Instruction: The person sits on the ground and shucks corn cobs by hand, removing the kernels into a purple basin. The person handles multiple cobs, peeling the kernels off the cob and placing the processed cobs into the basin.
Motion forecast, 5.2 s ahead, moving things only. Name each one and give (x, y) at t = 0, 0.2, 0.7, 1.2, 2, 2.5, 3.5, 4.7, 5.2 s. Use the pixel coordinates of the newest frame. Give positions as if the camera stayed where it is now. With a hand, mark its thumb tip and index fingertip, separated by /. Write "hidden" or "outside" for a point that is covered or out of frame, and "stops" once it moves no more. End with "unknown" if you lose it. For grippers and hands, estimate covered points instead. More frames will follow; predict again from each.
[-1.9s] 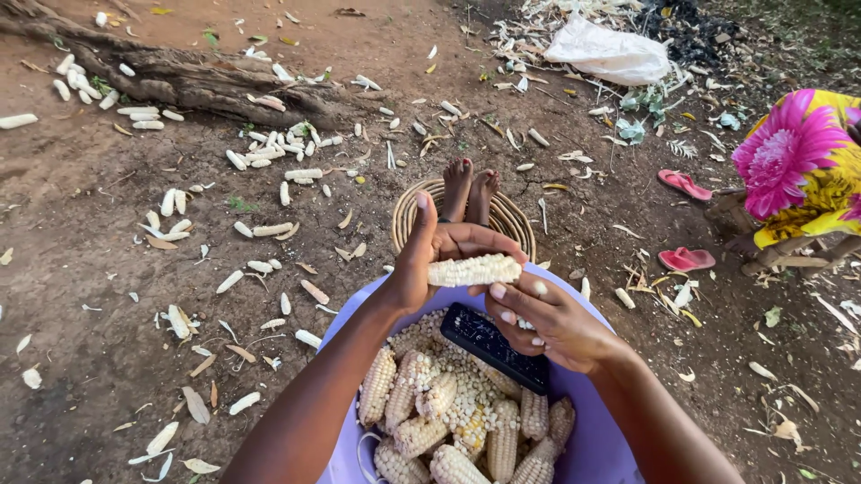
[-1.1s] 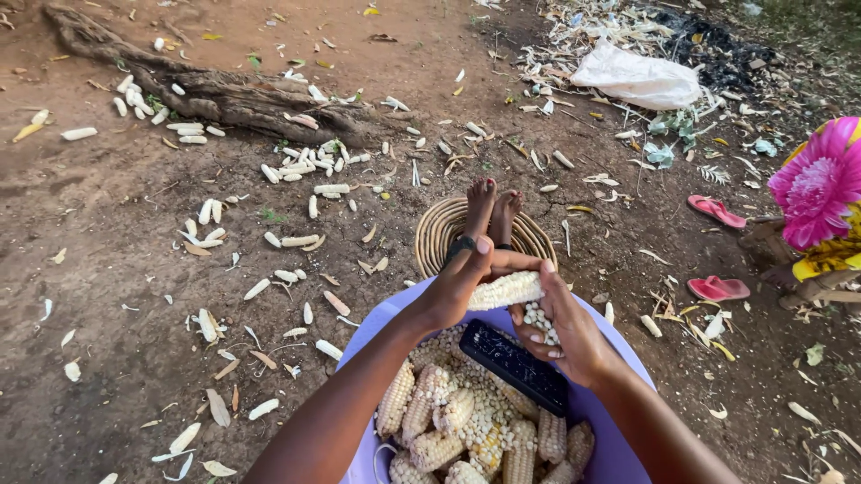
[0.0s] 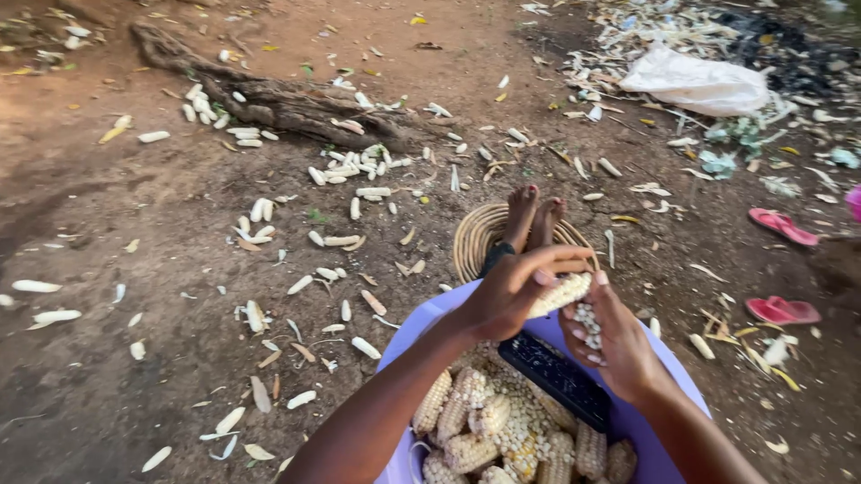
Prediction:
slender, partly shelled white corn cob: (557, 294) (552, 289) (549, 285) (566, 277) (541, 265) (568, 262) (557, 284) (570, 281) (570, 271)
left hand: (548, 277)/(588, 252) (520, 243)/(586, 244) (503, 237)/(579, 241) (552, 305)/(586, 236) (539, 312)/(557, 215) (520, 242)/(548, 212) (529, 265)/(591, 262) (554, 263)/(594, 266) (562, 271)/(590, 251)
right hand: (604, 277)/(569, 301) (601, 280)/(561, 312) (586, 297)/(555, 310) (575, 279)/(548, 303) (536, 343)/(514, 293) (604, 277)/(582, 266) (598, 273)/(571, 314) (554, 304)/(555, 339) (549, 316)/(536, 323)

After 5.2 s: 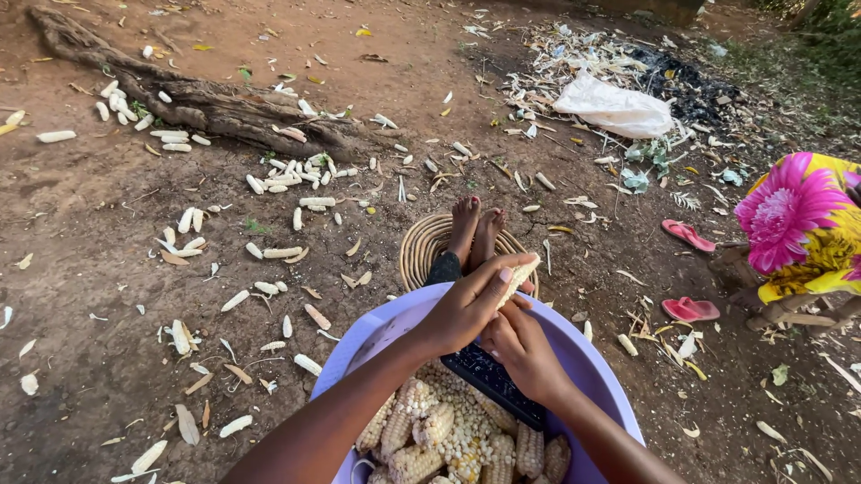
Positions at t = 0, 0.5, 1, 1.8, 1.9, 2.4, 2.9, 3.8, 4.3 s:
left hand: (507, 279)/(532, 261) (497, 271)/(525, 254) (502, 274)/(522, 264) (516, 269)/(536, 280) (525, 261)/(550, 288) (508, 268)/(509, 219) (515, 266)/(545, 296) (517, 270)/(555, 286) (498, 247)/(546, 262)
right hand: (495, 323)/(483, 330) (507, 324)/(500, 342) (500, 325)/(484, 327) (495, 304)/(495, 330) (494, 305)/(496, 334) (510, 308)/(487, 316) (522, 293)/(491, 310) (527, 287)/(516, 319) (528, 289)/(496, 311)

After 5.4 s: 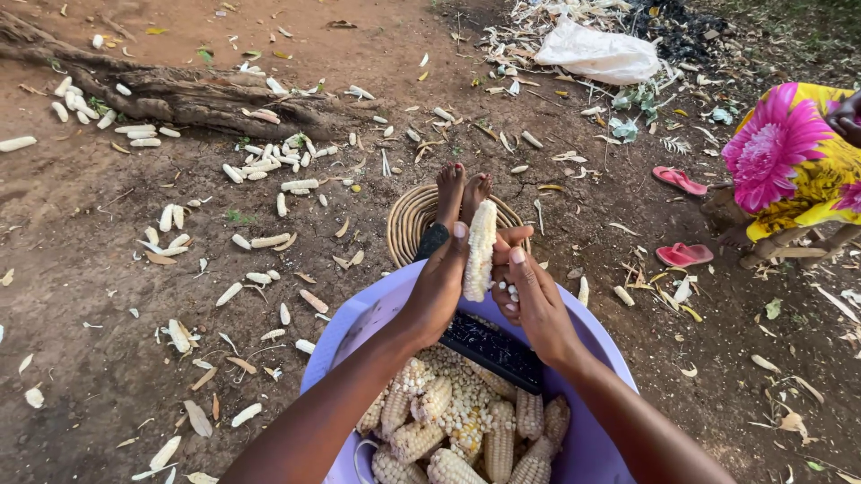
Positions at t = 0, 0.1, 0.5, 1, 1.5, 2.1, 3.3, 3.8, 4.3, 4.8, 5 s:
slender, partly shelled white corn cob: (479, 250) (476, 248) (472, 245) (469, 243) (451, 231) (429, 221) (454, 272) (451, 267) (455, 273) (449, 264) (449, 264)
left hand: (460, 222)/(512, 242) (454, 218)/(509, 245) (452, 211)/(502, 234) (446, 215)/(495, 238) (422, 206)/(472, 226) (396, 203)/(447, 211) (453, 219)/(452, 176) (442, 211)/(474, 192) (451, 218)/(478, 256) (431, 210)/(459, 241) (432, 209)/(457, 241)
right hand: (524, 255)/(493, 271) (523, 251)/(490, 266) (509, 263)/(482, 268) (504, 267)/(479, 275) (475, 296)/(466, 300) (484, 277)/(483, 262) (465, 300)/(459, 323) (476, 290)/(460, 316) (485, 284)/(464, 313) (459, 311)/(452, 311) (464, 299)/(453, 314)

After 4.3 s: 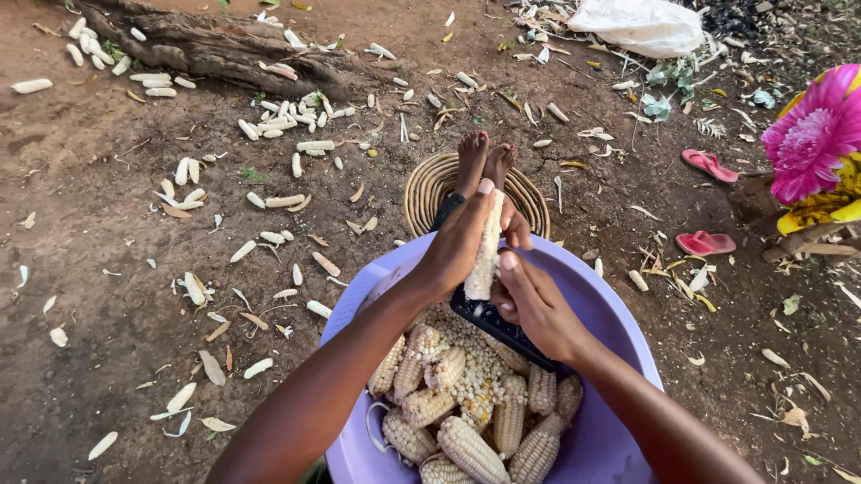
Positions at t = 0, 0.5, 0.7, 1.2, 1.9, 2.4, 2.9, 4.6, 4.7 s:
slender, partly shelled white corn cob: (484, 246) (479, 236) (479, 236) (496, 261) (451, 237) (418, 222) (417, 218) (470, 235) (490, 262)
left hand: (487, 187)/(511, 229) (466, 178)/(492, 213) (467, 177)/(490, 213) (507, 205)/(517, 247) (434, 171)/(469, 209) (396, 170)/(436, 199) (385, 168)/(429, 191) (461, 182)/(489, 213) (500, 206)/(513, 248)
right hand: (514, 259)/(489, 288) (487, 285)/(478, 284) (492, 273)/(478, 287) (502, 261)/(498, 288) (465, 317)/(448, 353) (426, 314)/(425, 308) (462, 311)/(460, 295) (748, 295)/(747, 282) (776, 352)/(795, 328)

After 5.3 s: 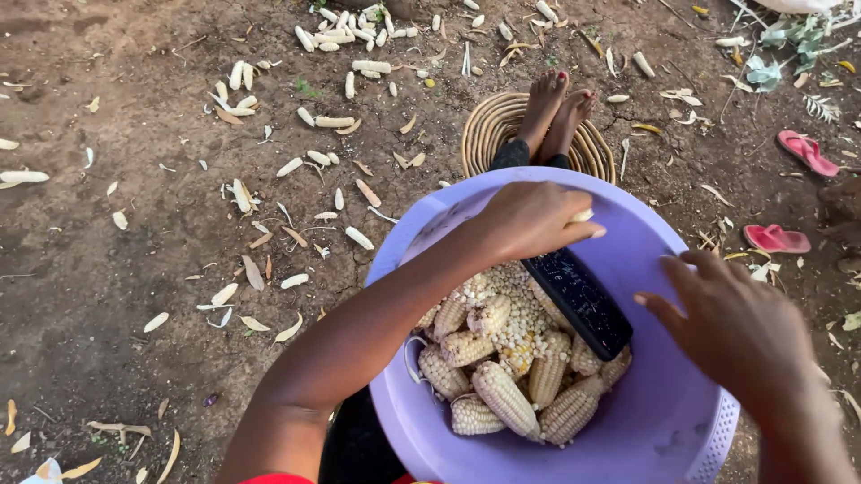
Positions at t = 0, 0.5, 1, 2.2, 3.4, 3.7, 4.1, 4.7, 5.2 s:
slender, partly shelled white corn cob: (572, 218) (487, 103) (302, 169) (318, 228) hidden hidden hidden hidden hidden
plump white corn cob with full kernels: (490, 316) (485, 315) (527, 273) (555, 247) (514, 248) (563, 220) (572, 200) (567, 193) (558, 188)
left hand: (593, 225)/(569, 222) (508, 119)/(497, 74) (313, 154)/(281, 127) (323, 223)/(321, 193) (617, 66)/(629, 52) (611, 109)/(628, 133) (589, 134)/(610, 131) (558, 98)/(613, 130) (583, 141)/(610, 135)
right hand: (642, 305)/(666, 274) (500, 337)/(474, 303) (551, 282)/(538, 225) (581, 224)/(554, 222) (510, 284)/(494, 238) (581, 215)/(541, 201) (625, 192)/(555, 197) (624, 200)/(551, 203) (599, 213)/(598, 206)

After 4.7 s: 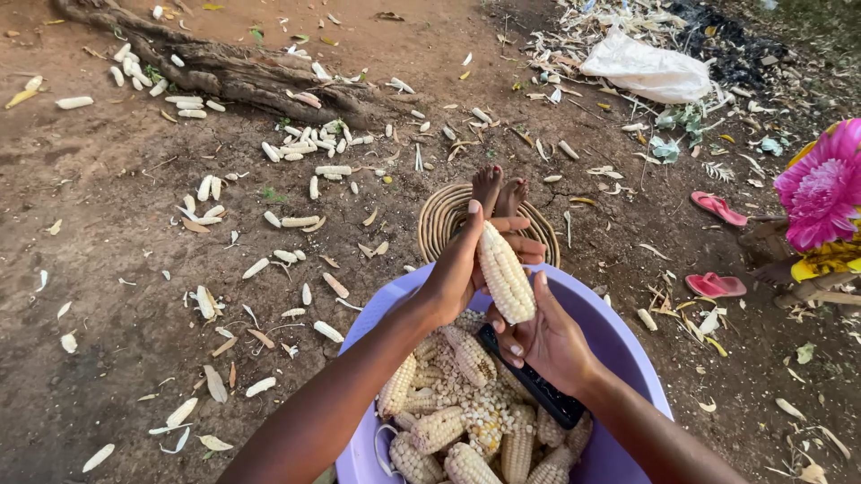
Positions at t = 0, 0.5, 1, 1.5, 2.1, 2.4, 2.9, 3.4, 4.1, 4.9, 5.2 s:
plump white corn cob with full kernels: (504, 273) (496, 270) (510, 276) (502, 276) (492, 274) (485, 277) (480, 287) (488, 291) (484, 263) (504, 249) (500, 248)
left hand: (474, 202)/(528, 220) (502, 233)/(526, 224) (525, 256)/(541, 246) (507, 235)/(530, 233) (478, 223)/(502, 230) (481, 222)/(505, 233) (474, 215)/(488, 247) (504, 235)/(517, 260) (483, 217)/(484, 231) (511, 232)/(497, 188) (510, 237)/(495, 185)
right hand: (549, 276)/(490, 285) (532, 290)/(529, 283) (531, 278)/(533, 275) (639, 253)/(636, 250) (535, 279)/(520, 289) (514, 303)/(507, 311) (529, 291)/(517, 289) (526, 292)/(515, 291) (635, 252)/(604, 266) (541, 292)/(513, 269) (536, 288)/(514, 287)

